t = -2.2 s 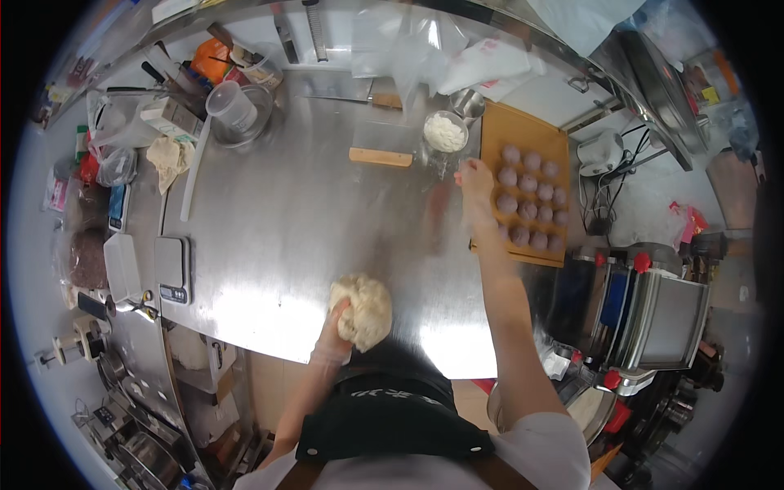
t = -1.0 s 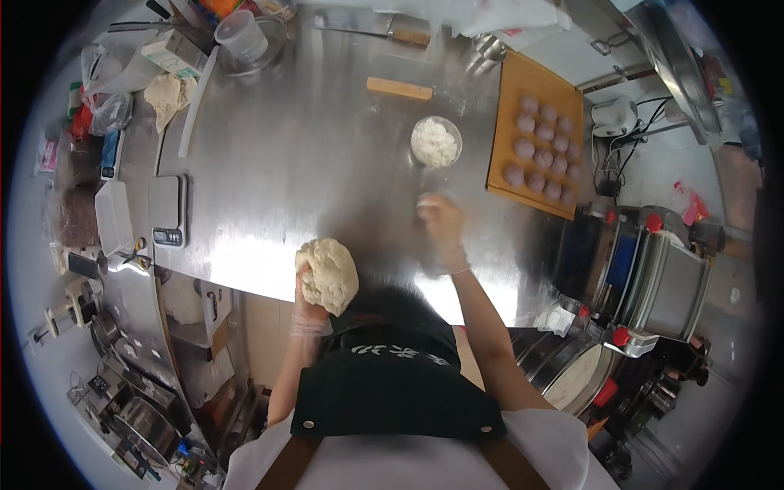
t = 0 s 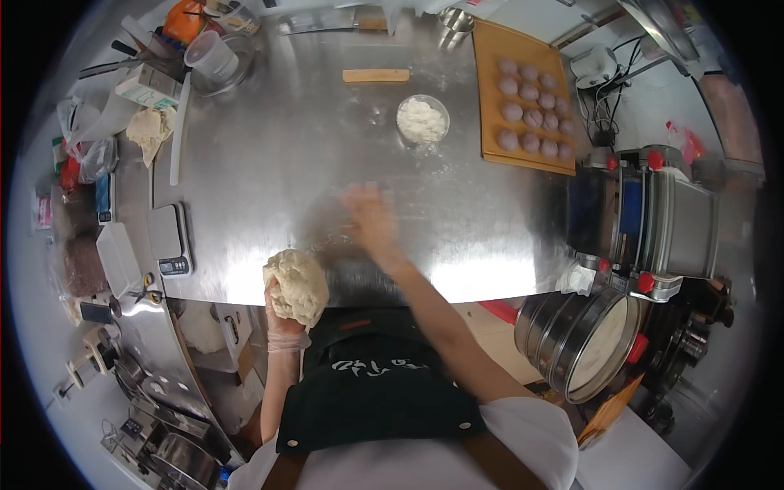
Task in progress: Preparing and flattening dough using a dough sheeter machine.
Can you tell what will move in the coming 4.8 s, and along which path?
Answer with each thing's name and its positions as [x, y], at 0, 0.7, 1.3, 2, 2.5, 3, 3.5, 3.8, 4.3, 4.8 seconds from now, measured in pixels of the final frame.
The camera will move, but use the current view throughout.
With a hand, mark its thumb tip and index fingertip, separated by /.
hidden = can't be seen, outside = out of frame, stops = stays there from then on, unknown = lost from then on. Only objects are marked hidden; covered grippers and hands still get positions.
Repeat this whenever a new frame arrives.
pale dough: [296, 285] [411, 223] [408, 207] [411, 233] [402, 226] [410, 226] [416, 243] stops
left hand: [268, 281]/[289, 263] [399, 214]/[384, 199] [405, 168]/[403, 174] [432, 237]/[440, 219] [424, 217]/[424, 196] [405, 201]/[398, 182] [420, 277]/[426, 253] [430, 258]/[435, 230] [426, 255]/[425, 220] [401, 256]/[398, 239]
right hand: [357, 224]/[365, 193] [445, 229]/[454, 212] [421, 178]/[423, 185] [396, 242]/[392, 215] [407, 218]/[404, 199] [420, 201]/[421, 188] [445, 266]/[440, 246] [393, 274]/[390, 246] [429, 237]/[435, 208] [450, 255]/[452, 235]

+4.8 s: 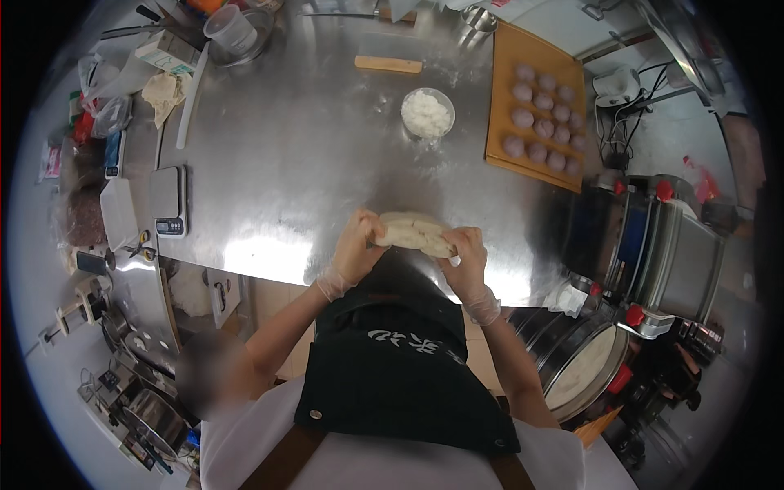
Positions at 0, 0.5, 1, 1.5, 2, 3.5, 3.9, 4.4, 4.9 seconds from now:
pale dough: [413, 234] [420, 224] [430, 230] stops
left hand: [391, 246]/[389, 228] [401, 280]/[410, 237] [382, 208]/[382, 204] [631, 191]/[651, 168] [653, 186]/[642, 183] [653, 195]/[648, 177] [660, 183]/[639, 171] [659, 187]/[642, 177] [653, 188]/[644, 181]
right hand: [439, 253]/[445, 234] [401, 269]/[415, 236] [477, 258]/[486, 243] [653, 337]/[656, 337] [664, 323]/[668, 319] stops

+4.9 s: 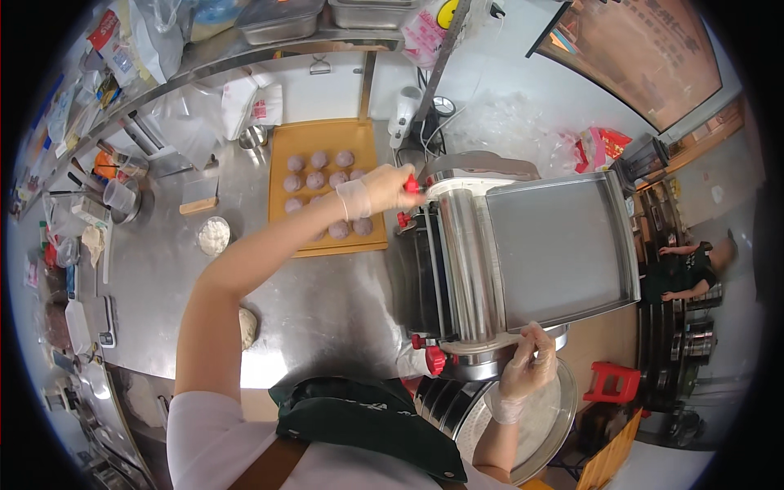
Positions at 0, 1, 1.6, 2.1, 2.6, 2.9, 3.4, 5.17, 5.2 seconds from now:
left hand: [424, 192]/[410, 193] [420, 202]/[412, 177] [421, 203]/[408, 174] [425, 180]/[400, 176] [427, 190]/[404, 182] [421, 189]/[407, 193] [440, 382]/[435, 342] [444, 379]/[432, 343] [445, 376]/[431, 346]

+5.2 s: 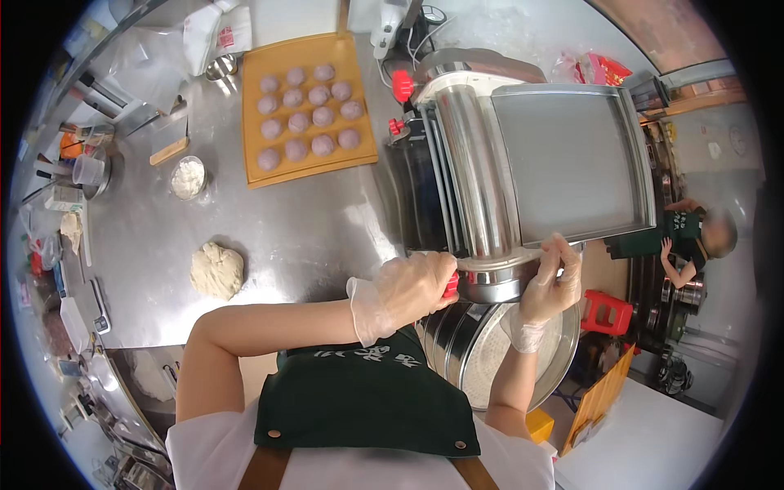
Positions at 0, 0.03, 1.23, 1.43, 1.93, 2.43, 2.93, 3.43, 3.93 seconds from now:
pale dough: [217, 271] [217, 271] [217, 271] [217, 271] [217, 271] [217, 271] [217, 271] [208, 272] [453, 150]
large red adjustment knob: [450, 285] [449, 284] [447, 274] [444, 270] [448, 278] stops
left hand: [454, 302]/[440, 261] [455, 299]/[438, 264] [445, 308]/[454, 279] [452, 305]/[450, 278] [458, 312]/[446, 274] [323, 254]/[336, 274] [191, 284]/[194, 282] [203, 274]/[209, 270] [217, 251]/[221, 234]
right hand: [555, 247]/[557, 237] [556, 247]/[557, 237] [564, 265]/[565, 252] [564, 264]/[566, 251] [581, 273]/[588, 258] [526, 275]/[535, 264] [481, 273]/[476, 266] [229, 268]/[251, 260] [506, 141]/[528, 117]

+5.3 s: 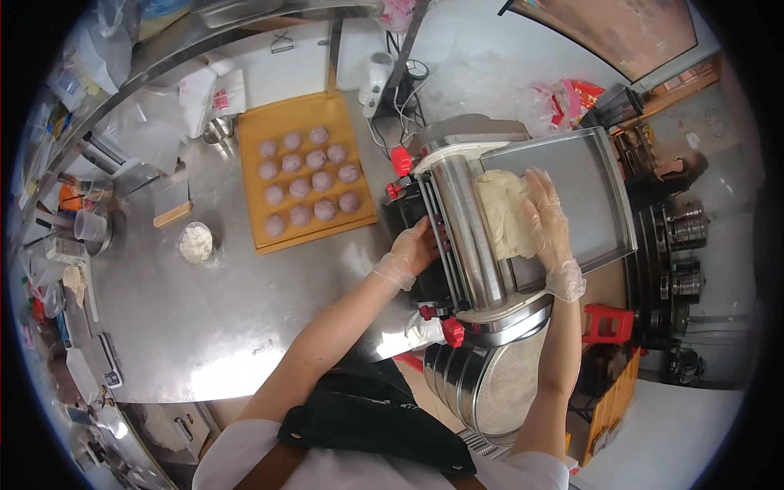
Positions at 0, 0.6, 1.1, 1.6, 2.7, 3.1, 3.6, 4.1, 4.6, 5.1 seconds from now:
pale dough: [507, 214] [499, 217] [492, 220] [467, 231] [414, 240] [392, 246] [374, 260] [270, 320] [286, 317] [287, 314]
left hand: [425, 216]/[440, 218] [440, 225]/[443, 220] [428, 225]/[430, 220] [410, 230]/[422, 226] [366, 252]/[371, 235] [348, 261]/[352, 240] [323, 274]/[327, 256] [229, 335]/[222, 323] [290, 323]/[279, 303] [293, 326]/[278, 301]
right hand: [527, 203]/[532, 175] [541, 174]/[555, 148] [559, 181]/[570, 160] [561, 182]/[573, 161] [401, 291]/[398, 276] [447, 247]/[431, 229] [442, 248]/[430, 232] [351, 289]/[342, 287] [301, 316]/[296, 297] [290, 321]/[287, 300]

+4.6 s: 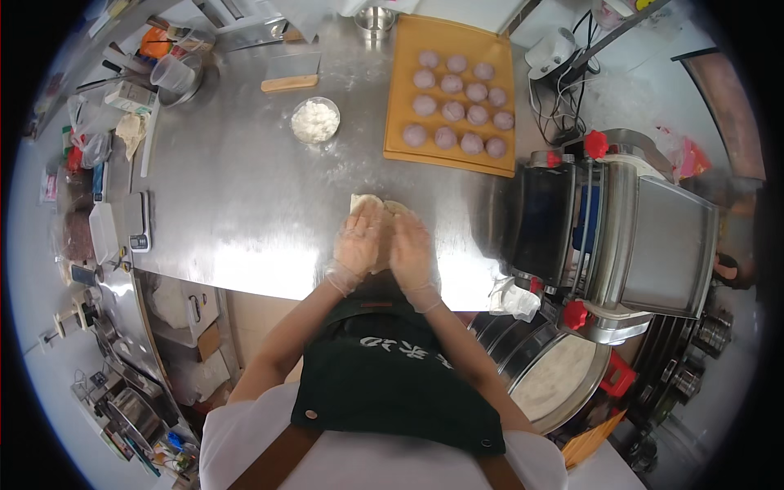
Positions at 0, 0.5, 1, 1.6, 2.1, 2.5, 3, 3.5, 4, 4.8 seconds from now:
pale dough: [382, 233] [381, 231] [375, 234] [490, 311] [477, 317] [508, 331] [665, 256] [640, 244] [651, 250] [642, 242]
left hand: [386, 241]/[383, 216] [384, 244]/[379, 212] [351, 229]/[340, 219] [410, 186]/[406, 180] [404, 135]/[409, 129] [382, 138]/[393, 111] [391, 179]/[399, 168] [445, 175]/[448, 169] [561, 201]/[568, 208] [560, 199]/[573, 206]
right hand: [401, 238]/[405, 217] [386, 239]/[391, 216] [384, 244]/[397, 233] [496, 338]/[516, 327] [484, 343]/[501, 331] [527, 363]/[550, 347] [692, 270]/[692, 249] [669, 242]/[685, 229] [693, 229]/[709, 222] [691, 236]/[704, 227]

